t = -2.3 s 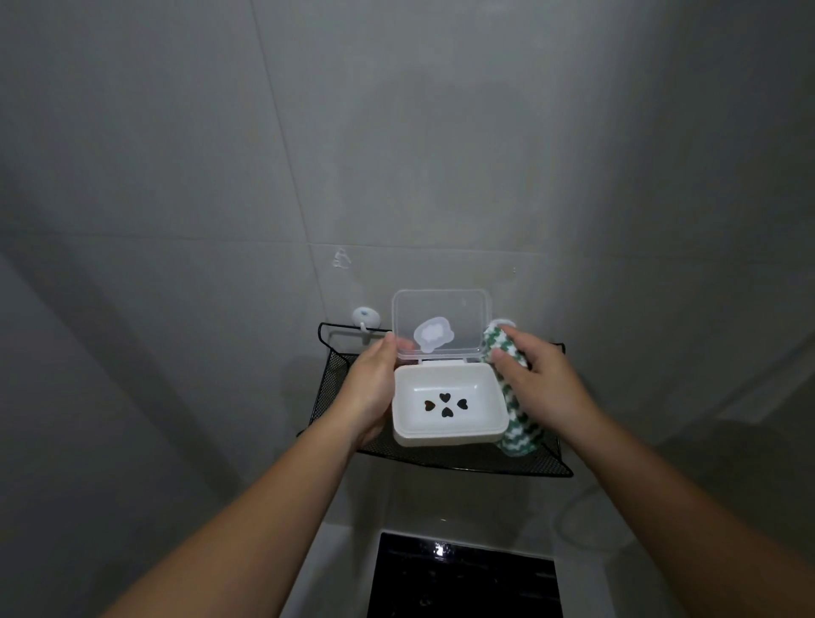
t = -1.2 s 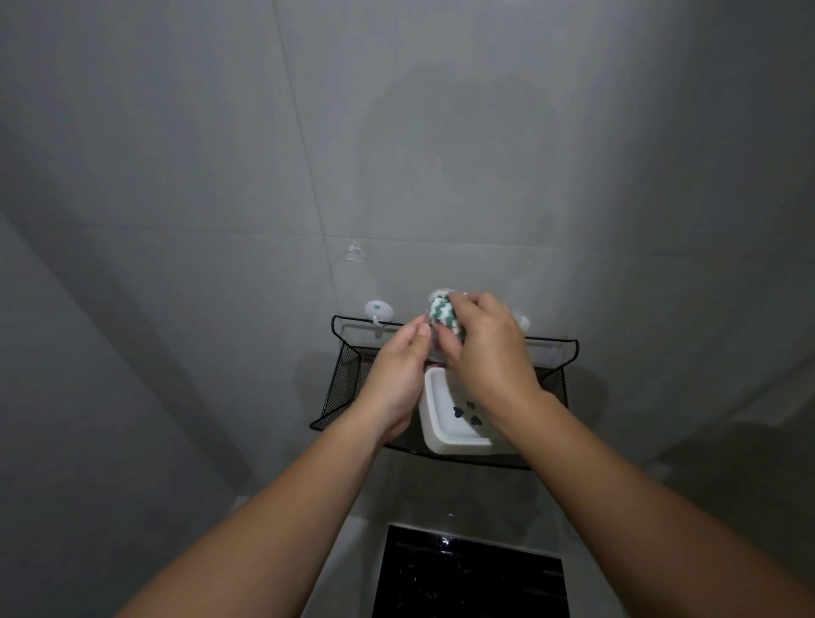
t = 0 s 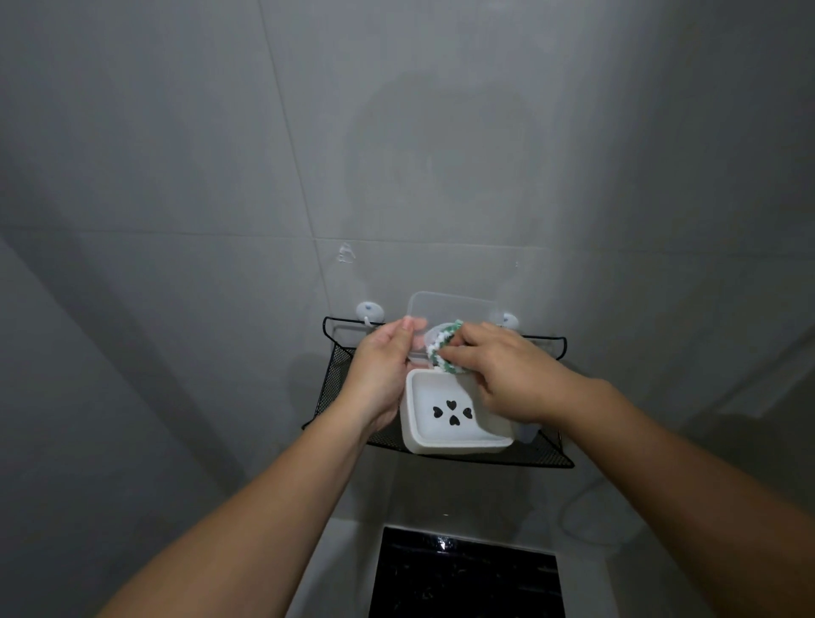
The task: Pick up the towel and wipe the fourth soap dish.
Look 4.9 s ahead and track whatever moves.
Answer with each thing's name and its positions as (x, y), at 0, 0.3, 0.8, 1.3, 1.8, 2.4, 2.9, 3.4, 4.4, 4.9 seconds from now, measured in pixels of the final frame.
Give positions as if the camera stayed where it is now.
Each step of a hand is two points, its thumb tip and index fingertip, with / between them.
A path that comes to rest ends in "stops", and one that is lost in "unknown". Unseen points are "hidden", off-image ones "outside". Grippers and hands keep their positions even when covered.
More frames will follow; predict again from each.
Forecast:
white soap dish with clear hinged lid: (455, 391) (457, 390) (468, 397) (458, 384) (458, 386) (451, 386) (445, 384) (433, 382) (353, 395) (339, 398)
green and white striped towel: (444, 347) (471, 343) (460, 319) (469, 310) (488, 323) (468, 366) (466, 365) (478, 358) (450, 390) (412, 414)
left hand: (409, 321)/(429, 325) (413, 321)/(432, 325) (422, 321)/(449, 321) (407, 313)/(431, 315) (409, 316)/(432, 319) (409, 319)/(432, 320) (401, 319)/(423, 319) (381, 318)/(405, 319) (303, 339)/(327, 336) (290, 343)/(313, 340)
right hand: (472, 373)/(433, 351) (498, 379)/(461, 360) (478, 347)/(453, 333) (496, 347)/(469, 317) (501, 336)/(480, 325) (499, 379)/(478, 378) (492, 377)/(475, 377) (510, 369)/(476, 360) (437, 353)/(446, 367) (420, 413)/(428, 419)

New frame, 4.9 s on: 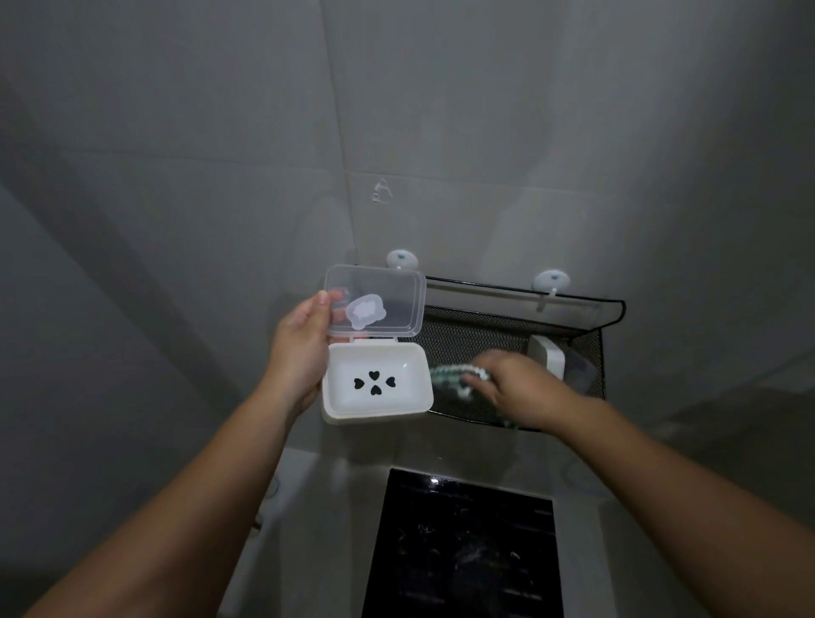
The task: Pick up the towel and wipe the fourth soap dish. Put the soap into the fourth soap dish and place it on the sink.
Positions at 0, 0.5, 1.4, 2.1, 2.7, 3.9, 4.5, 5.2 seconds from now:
white soap dish with clear hinged lid: (376, 358) (382, 362) (375, 323) (400, 347) (398, 355) hidden hidden hidden
green and white striped towel: (458, 380) (468, 408) (501, 377) (485, 429) (490, 446) hidden hidden hidden
left hand: (322, 295)/(347, 293) (330, 300)/(355, 297) (315, 251)/(342, 248) (350, 279)/(374, 278) (341, 285)/(368, 284) unknown
right hand: (462, 377)/(469, 383) (481, 428)/(480, 416) (532, 329)/(519, 343) (511, 403)/(499, 359) (438, 317)/(429, 309) unknown

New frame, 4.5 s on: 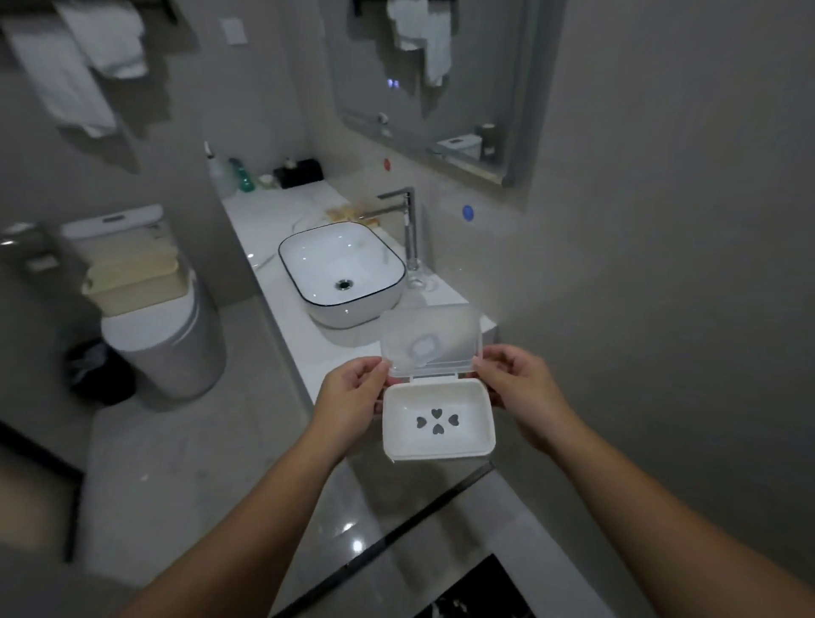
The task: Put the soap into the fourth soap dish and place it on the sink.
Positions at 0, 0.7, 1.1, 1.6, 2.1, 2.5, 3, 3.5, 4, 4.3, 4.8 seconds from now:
white soap dish with clear hinged lid: (437, 396) (276, 341) (179, 317) (114, 277) (98, 246) (76, 244) (82, 255) (125, 288) (137, 322) stops
left hand: (384, 365)/(395, 367) (225, 348)/(226, 342) (132, 327)/(136, 322) (73, 280)/(78, 281) (63, 250)/(66, 251) (45, 246)/(48, 247) (55, 254)/(57, 254) (101, 289)/(103, 291) (115, 323)/(117, 326) stops
right hand: (474, 364)/(471, 361) (294, 306)/(292, 311) (196, 288)/(195, 293) (133, 255)/(132, 258) (112, 228)/(113, 232) (91, 229)/(92, 232) (100, 243)/(99, 247) (136, 275)/(135, 279) (148, 309)/(146, 313) (151, 311)/(149, 315) (149, 312)/(153, 315)

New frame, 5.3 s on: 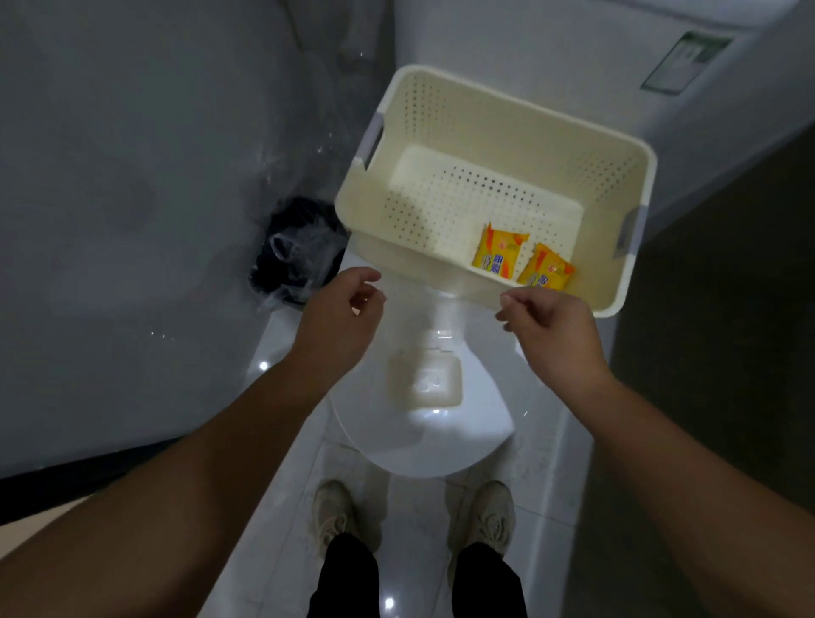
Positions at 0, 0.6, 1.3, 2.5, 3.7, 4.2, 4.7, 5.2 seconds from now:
yellow wrapped soap bar: (499, 252) (493, 254) (496, 199) (450, 297) (426, 380) stops
left hand: (380, 293)/(380, 276) (421, 206)/(426, 182) (430, 182)/(438, 163) (392, 272)/(414, 293) (392, 363)/(386, 367) (377, 318)/(376, 295) (392, 344)/(389, 343) (397, 398)/(393, 370)
right hand: (505, 298)/(496, 308) (472, 242)/(507, 245) (493, 234)/(506, 208) (481, 293)/(490, 263) (459, 374)/(464, 360) (466, 318)/(466, 292) (461, 364)/(459, 347) (457, 411)/(453, 384)

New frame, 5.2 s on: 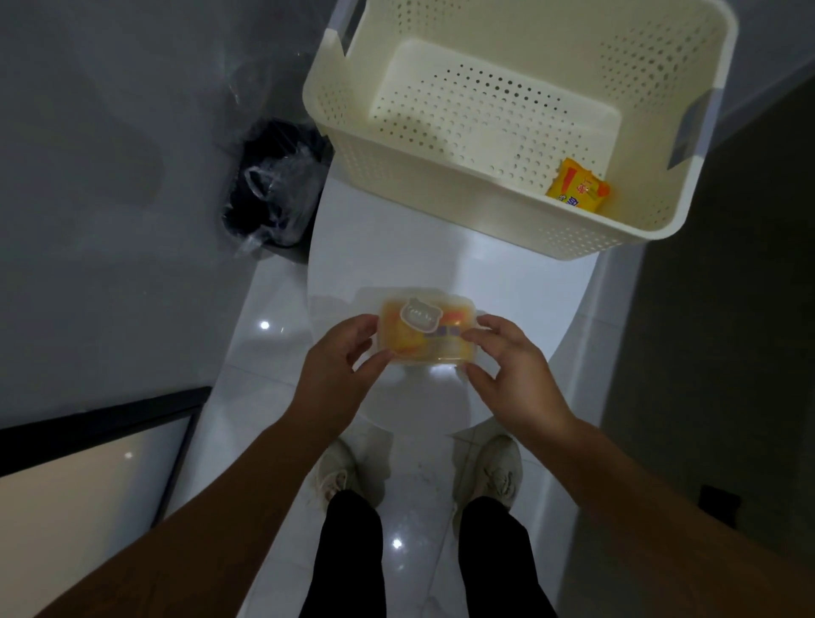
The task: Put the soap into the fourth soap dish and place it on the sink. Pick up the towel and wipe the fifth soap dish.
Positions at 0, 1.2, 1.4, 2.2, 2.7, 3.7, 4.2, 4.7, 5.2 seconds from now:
white soap dish with clear hinged lid: (427, 331) (461, 326) (720, 257) hidden hidden hidden outside outside outside
yellow wrapped soap bar: (427, 334) (462, 328) (744, 260) hidden hidden hidden outside outside outside
left hand: (392, 351)/(387, 319) (426, 331)/(419, 320) (626, 246)/(564, 194) unknown
right hand: (464, 365)/(459, 334) (483, 335)/(522, 299) outside unknown

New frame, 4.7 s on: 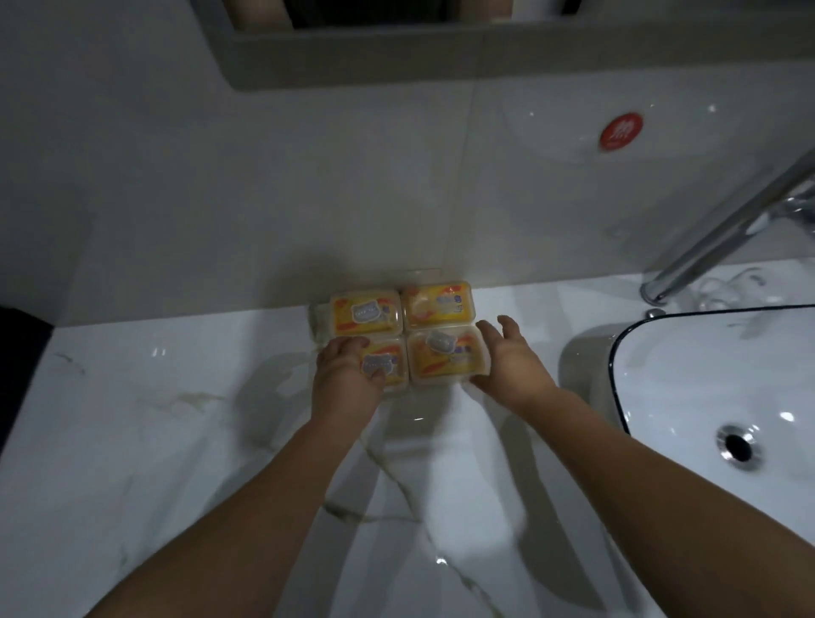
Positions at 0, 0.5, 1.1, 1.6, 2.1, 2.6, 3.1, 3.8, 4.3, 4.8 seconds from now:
left hand: (378, 367)/(365, 339) (597, 310)/(585, 273) outside outside outside outside outside outside outside outside
right hand: (468, 374)/(478, 324) (717, 369)/(719, 317) outside unknown

